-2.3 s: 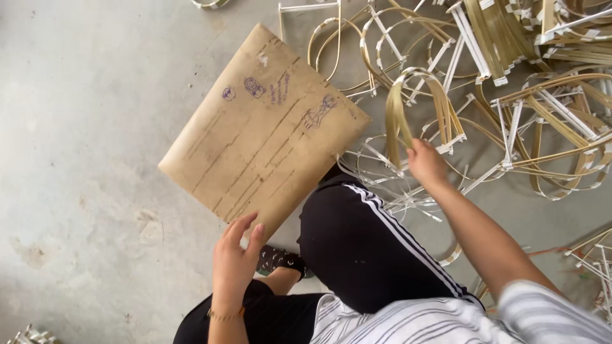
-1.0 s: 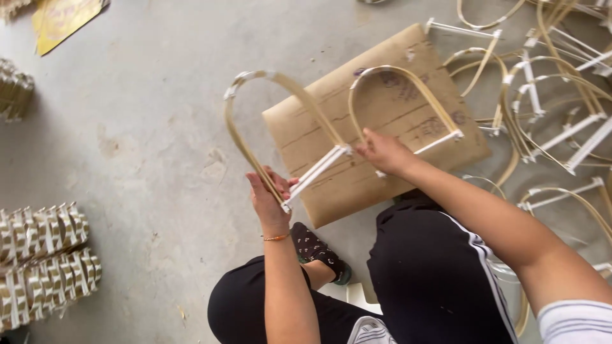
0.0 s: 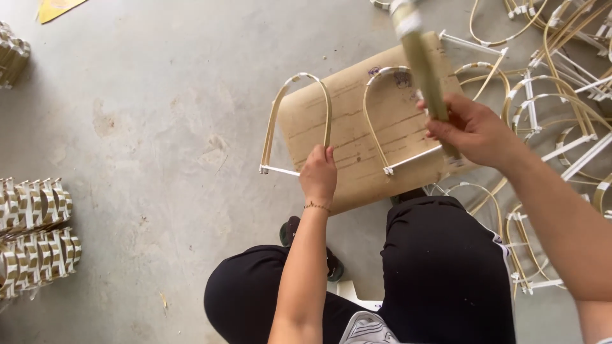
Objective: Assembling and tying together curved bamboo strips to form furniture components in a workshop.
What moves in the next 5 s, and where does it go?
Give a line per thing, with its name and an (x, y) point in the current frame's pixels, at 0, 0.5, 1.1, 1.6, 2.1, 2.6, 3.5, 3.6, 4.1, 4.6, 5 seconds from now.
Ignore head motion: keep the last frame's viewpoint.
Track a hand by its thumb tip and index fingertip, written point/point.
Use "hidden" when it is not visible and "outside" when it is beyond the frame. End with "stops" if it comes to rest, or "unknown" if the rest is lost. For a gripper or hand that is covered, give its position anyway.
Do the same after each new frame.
U-shaped bamboo frame with white crossbar: (400, 119) (400, 119) (400, 119) (400, 119) (400, 119) (400, 119) (400, 119) (400, 119) (391, 132) (388, 151) hidden
U-shaped bamboo frame with white crossbar: (296, 126) (310, 134) (310, 134) (310, 134) (310, 134) (285, 92) (390, 131) (390, 131) (385, 134) stops
U-shaped bamboo frame with white crossbar: (426, 76) (403, 130) (393, 135) (386, 143) (384, 139) (383, 135) (383, 135) (383, 135) (377, 132) (388, 136) (388, 136)
U-shaped bamboo frame with white crossbar: hidden hidden (550, 133) (550, 133) (550, 133) (550, 133) (550, 133) (550, 133) (550, 133) (553, 142) (502, 109)
left hand: (330, 147)/(325, 156) (364, 116)/(359, 111) (348, 128)/(349, 120) (352, 143)/(345, 138) (352, 143)/(343, 142) (305, 146)/(299, 146) (353, 158)/(339, 140) (353, 157)/(339, 140) (334, 142)/(339, 164) (327, 145)/(328, 144) (427, 120)/(415, 95)
right hand: (431, 120)/(421, 105) (450, 148)/(426, 141) (447, 130)/(440, 132) (422, 150)/(433, 133) (420, 137)/(431, 118) (427, 126)/(438, 97) (432, 161)/(438, 139) (432, 162)/(438, 139) (434, 142)/(425, 141) (517, 164)/(518, 162) (471, 185)/(446, 174)

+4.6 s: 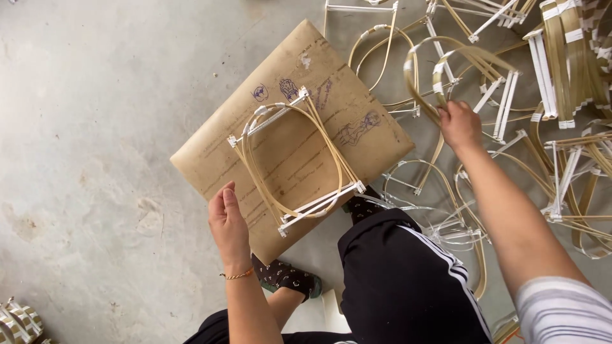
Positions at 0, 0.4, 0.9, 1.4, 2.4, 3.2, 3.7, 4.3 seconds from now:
U-shaped bamboo frame with white crossbar: (459, 84) (358, 122) (259, 145) (270, 150) (259, 152) hidden hidden hidden
U-shaped bamboo frame with white crossbar: (424, 80) (424, 80) (424, 80) (424, 80) (392, 103) (268, 157) (279, 156) (279, 156)
U-shaped bamboo frame with white crossbar: (384, 69) (384, 69) (384, 69) (384, 69) (384, 69) (384, 69) (376, 60) (440, 57)
left hand: (228, 191)/(233, 184) (307, 136)/(287, 110) (234, 167)/(205, 153) (253, 177)/(227, 161) (326, 145)/(283, 107) (254, 185)/(235, 170) (248, 189)/(227, 178) (368, 132)/(369, 91)
right hand: (439, 110)/(440, 107) (384, 178)/(354, 180) (316, 154)/(318, 105) (318, 151)/(317, 113) (487, 109)/(463, 152) (330, 155)/(327, 122) (403, 76)/(403, 67) (467, 90)/(474, 61)

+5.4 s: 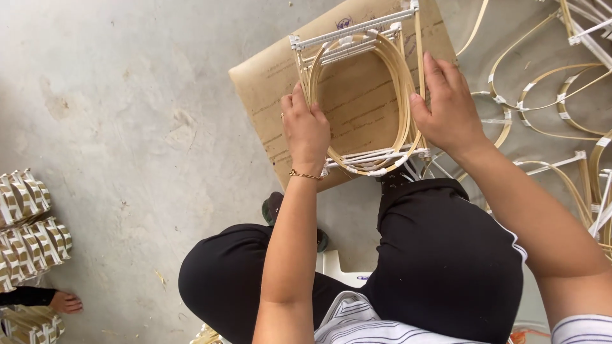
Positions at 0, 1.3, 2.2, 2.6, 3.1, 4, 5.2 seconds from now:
U-shaped bamboo frame with white crossbar: (459, 21) (468, 14) (375, 53) (351, 86) (374, 83) (374, 83) hidden
U-shaped bamboo frame with white crossbar: (545, 62) (545, 62) (545, 62) (545, 62) (555, 52) (593, 89) (360, 78)
left hand: (315, 106)/(300, 82) (288, 102)/(277, 90) (317, 103)/(293, 80) (307, 115)/(291, 94) (311, 117)/(282, 95) (419, 76)/(431, 69) (314, 108)/(296, 78)
right hand: (415, 96)/(431, 54) (463, 66)/(462, 69) (442, 109)/(453, 58) (402, 117)/(415, 78) (512, 94)/(523, 81) (534, 205)/(531, 191) (416, 89)/(436, 37)

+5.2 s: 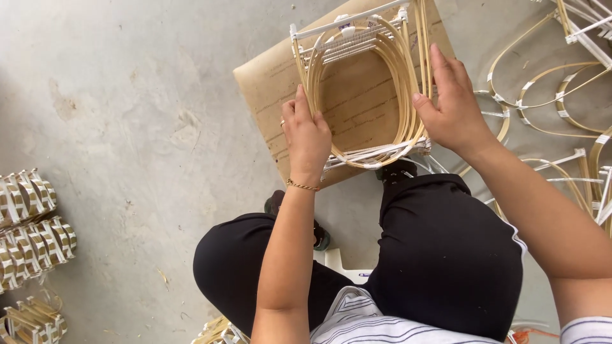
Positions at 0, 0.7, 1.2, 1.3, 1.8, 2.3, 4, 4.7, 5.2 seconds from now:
U-shaped bamboo frame with white crossbar: (363, 86) (360, 71) (360, 71) (360, 71) (360, 71) (360, 71) hidden hidden hidden
U-shaped bamboo frame with white crossbar: hidden hidden hidden hidden outside (501, 55) (368, 117) stops
U-shaped bamboo frame with white crossbar: hidden hidden hidden hidden hidden hidden hidden (604, 113) outside
left hand: (317, 116)/(300, 87) (306, 115)/(289, 95) (313, 119)/(309, 108) (308, 120)/(304, 110) (312, 118)/(309, 105) (399, 85)/(398, 49) (255, 159)/(244, 145) (323, 158)/(316, 139) (474, 170)/(473, 141)
right hand: (418, 97)/(438, 46) (536, 157)/(543, 151) (520, 181)/(524, 186) (548, 187)/(556, 186) (607, 194)/(611, 195) (510, 153)/(518, 108) outside outside outside

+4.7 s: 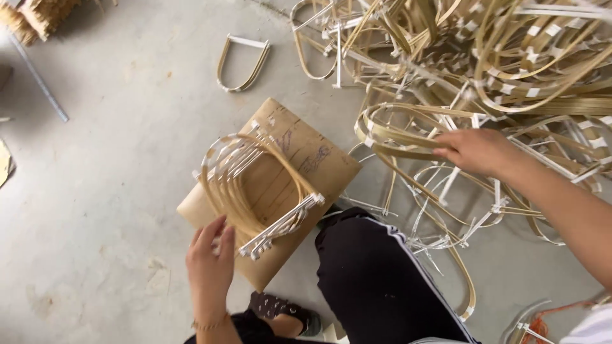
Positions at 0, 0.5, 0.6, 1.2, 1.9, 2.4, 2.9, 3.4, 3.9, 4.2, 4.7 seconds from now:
U-shaped bamboo frame with white crossbar: (421, 132) (461, 94) (412, 130) (255, 174) (198, 183) (232, 174) (239, 177) (241, 175) (245, 167) (264, 164) (264, 164)
left hand: (230, 225)/(224, 213) (296, 191)/(295, 175) (300, 184)/(286, 160) (212, 196)/(205, 182) (198, 211)/(199, 194) (231, 202)/(208, 186) (241, 209)/(218, 196) (241, 208)/(216, 195) (241, 202)/(216, 193) (209, 210)/(188, 200) (196, 232)/(190, 230)
right hand: (436, 151)/(435, 145) (475, 133)/(477, 127) (461, 152)/(452, 142) (327, 199)/(311, 196) (269, 186)/(274, 144) (292, 165)/(289, 128) (298, 171)/(296, 138) (299, 171)/(298, 139) (297, 170)/(296, 136) (380, 162)/(380, 151) (404, 232)/(405, 231)

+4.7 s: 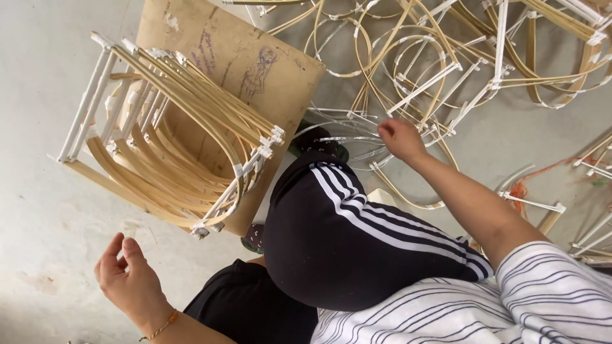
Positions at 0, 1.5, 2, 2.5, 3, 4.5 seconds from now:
U-shaped bamboo frame with white crossbar: (153, 134) (153, 134) (153, 134) (153, 134) (153, 134) (172, 212)
thin white tying strip: (354, 137) (256, 98) (281, 120) (260, 111) (258, 102) (205, 196)
left hand: (128, 240)/(122, 236) (260, 107)/(272, 107) (277, 131)/(276, 125) (205, 165)/(204, 162) (144, 192)/(142, 189) (144, 226)/(114, 225)
right hand: (382, 128)/(383, 124) (261, 98)/(263, 103) (279, 118)/(278, 117) (270, 106)/(272, 99) (332, 62)/(320, 62) (202, 196)/(195, 181)

